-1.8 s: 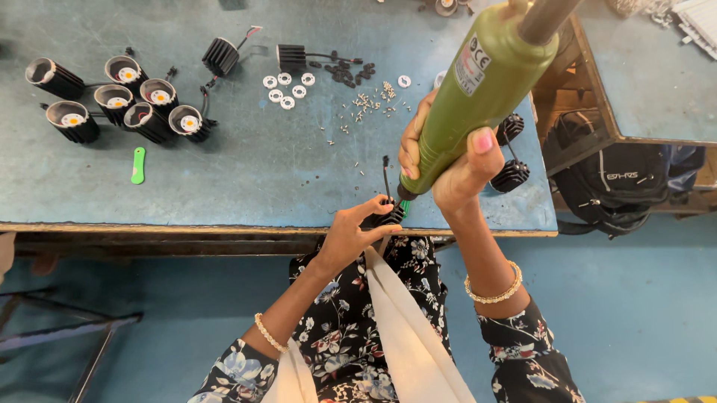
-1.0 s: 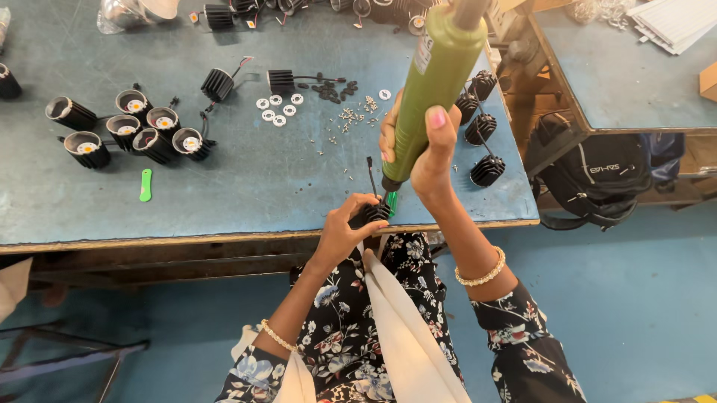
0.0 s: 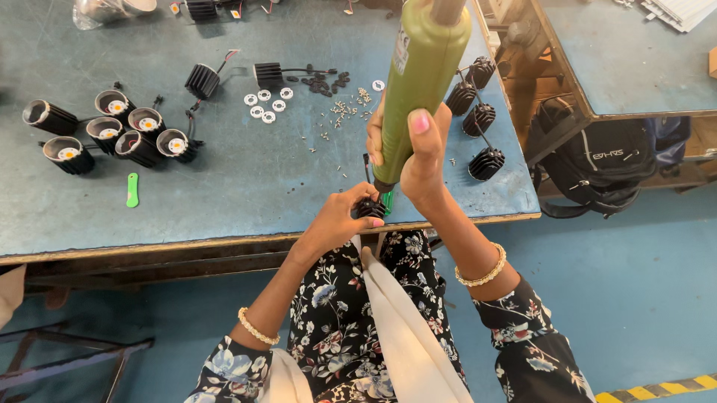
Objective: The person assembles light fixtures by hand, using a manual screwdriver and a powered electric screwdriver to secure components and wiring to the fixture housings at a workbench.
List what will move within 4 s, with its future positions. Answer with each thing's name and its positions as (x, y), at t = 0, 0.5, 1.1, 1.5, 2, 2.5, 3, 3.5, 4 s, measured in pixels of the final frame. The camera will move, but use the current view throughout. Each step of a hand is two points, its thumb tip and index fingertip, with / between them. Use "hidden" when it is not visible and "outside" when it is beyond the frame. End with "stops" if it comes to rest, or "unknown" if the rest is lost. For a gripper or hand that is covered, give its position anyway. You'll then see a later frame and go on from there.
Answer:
olive green electric screwdriver: (419, 84) (423, 87) (425, 84) (425, 84) (431, 85) (439, 51) (469, 67) (488, 47) outside
left hand: (382, 223)/(377, 200) (377, 224)/(369, 200) (377, 224)/(367, 197) (377, 224)/(365, 189) (380, 225)/(366, 191) (370, 219)/(363, 201) (365, 214)/(357, 195) (368, 219)/(355, 193) (371, 218)/(359, 192)
right hand: (421, 113)/(386, 122) (425, 114)/(387, 117) (429, 116)/(382, 107) (431, 113)/(383, 103) (445, 114)/(396, 105) (478, 61)/(411, 74) (513, 60)/(452, 77) (514, 55)/(451, 59) (389, 217)/(384, 192)

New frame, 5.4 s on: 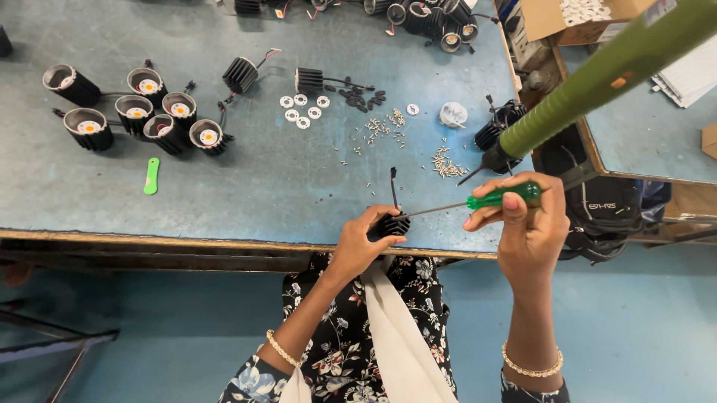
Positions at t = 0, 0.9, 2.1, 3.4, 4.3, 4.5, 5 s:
green-handled manual screwdriver: (473, 203) (466, 190) (455, 177) (432, 208) stops
right hand: (510, 196)/(510, 183) (492, 172)/(500, 167) (461, 161)/(446, 138) (413, 222)/(401, 208) (407, 229)/(410, 215) stops

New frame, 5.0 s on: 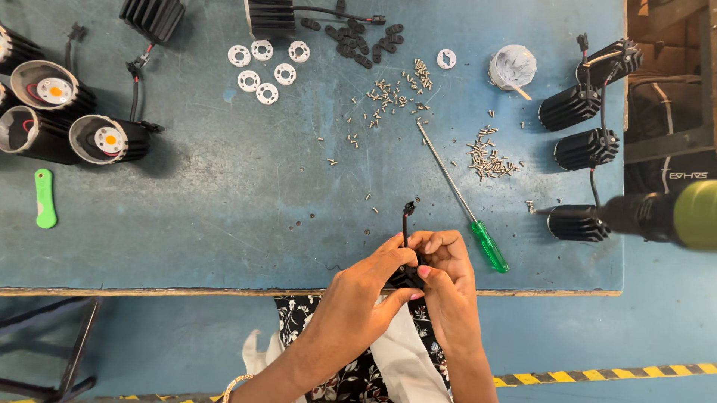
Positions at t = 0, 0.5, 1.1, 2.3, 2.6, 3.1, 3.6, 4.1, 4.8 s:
black finned light housing with wire: (406, 272) (406, 272) (406, 272) (406, 277) (401, 278) (387, 285) (391, 302) (392, 292) (394, 276)
left hand: (418, 295)/(409, 257) (418, 297)/(408, 261) (411, 302)/(396, 273) (411, 305)/(396, 271) (408, 307)/(396, 272) (401, 324)/(389, 280) (402, 341)/(403, 297) (400, 318)/(398, 286) (402, 298)/(404, 255)
right hand: (419, 271)/(430, 251) (421, 272)/(436, 254) (421, 275)/(432, 256) (421, 279)/(437, 255) (418, 281)/(434, 259) (413, 269)/(427, 256) (414, 277)/(425, 267) (411, 271)/(423, 259) (411, 276)/(425, 254)

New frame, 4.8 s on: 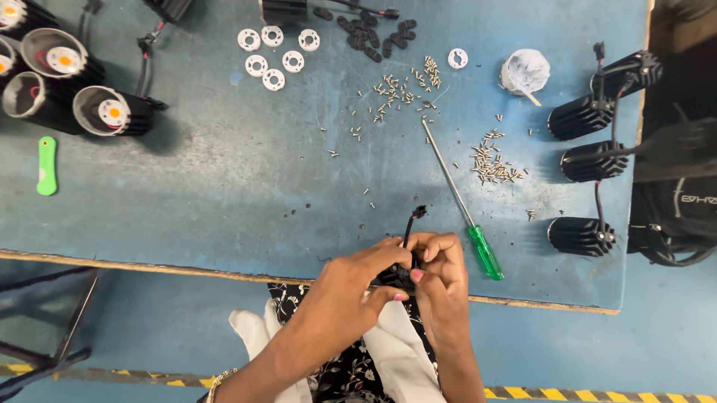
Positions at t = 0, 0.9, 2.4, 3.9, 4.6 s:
olive green electric screwdriver: (695, 148) (695, 148) (695, 148) outside outside
black finned light housing with wire: (397, 273) (400, 261) (396, 264) (379, 283) (371, 284)
left hand: (402, 295)/(407, 252) (403, 288)/(387, 259) (402, 293)/(384, 256) (394, 306)/(400, 268) (390, 307)/(396, 269)
right hand: (414, 276)/(430, 255) (418, 268)/(434, 253) (413, 268)/(430, 252) outside outside/(660, 370)

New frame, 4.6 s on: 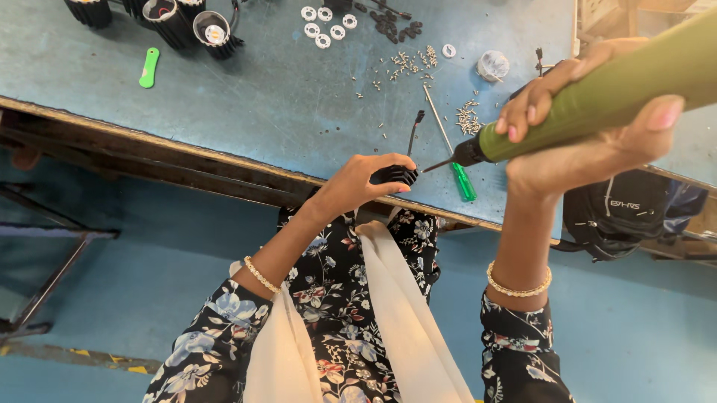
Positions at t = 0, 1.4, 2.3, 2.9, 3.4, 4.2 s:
olive green electric screwdriver: (616, 92) (521, 60) (560, 61) (544, 43) (569, 58) (542, 49)
right hand: (678, 131)/(567, 102) (537, 72)/(484, 65) (583, 83)/(504, 81) (561, 66)/(498, 66) (581, 76)/(506, 74) (566, 77)/(498, 79)

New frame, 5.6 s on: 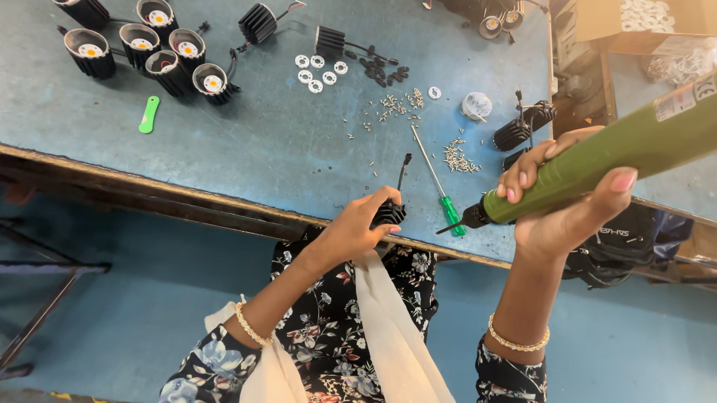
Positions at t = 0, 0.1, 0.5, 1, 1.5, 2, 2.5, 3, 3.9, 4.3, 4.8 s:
olive green electric screwdriver: (611, 157) (611, 152) (587, 146) (553, 166) (541, 174) (552, 177) (558, 161) (575, 137) (515, 73) stops
left hand: (397, 227)/(396, 203) (404, 227)/(398, 202) (404, 223)/(395, 200) (399, 222)/(394, 202) (401, 223)/(396, 201) (400, 223)/(394, 202) (399, 225)/(395, 195) (400, 232)/(388, 202) (389, 201)/(392, 205) (391, 197)/(393, 206) (394, 195)/(395, 202)
right hand: (637, 188)/(556, 168) (635, 184)/(554, 166) (646, 177)/(567, 157) (611, 184)/(600, 186) (582, 223)/(597, 229) (603, 210)/(593, 200) (544, 215)/(590, 164) (545, 206)/(584, 186) (387, 241)/(399, 210) (389, 242)/(405, 214) (391, 238)/(404, 213)

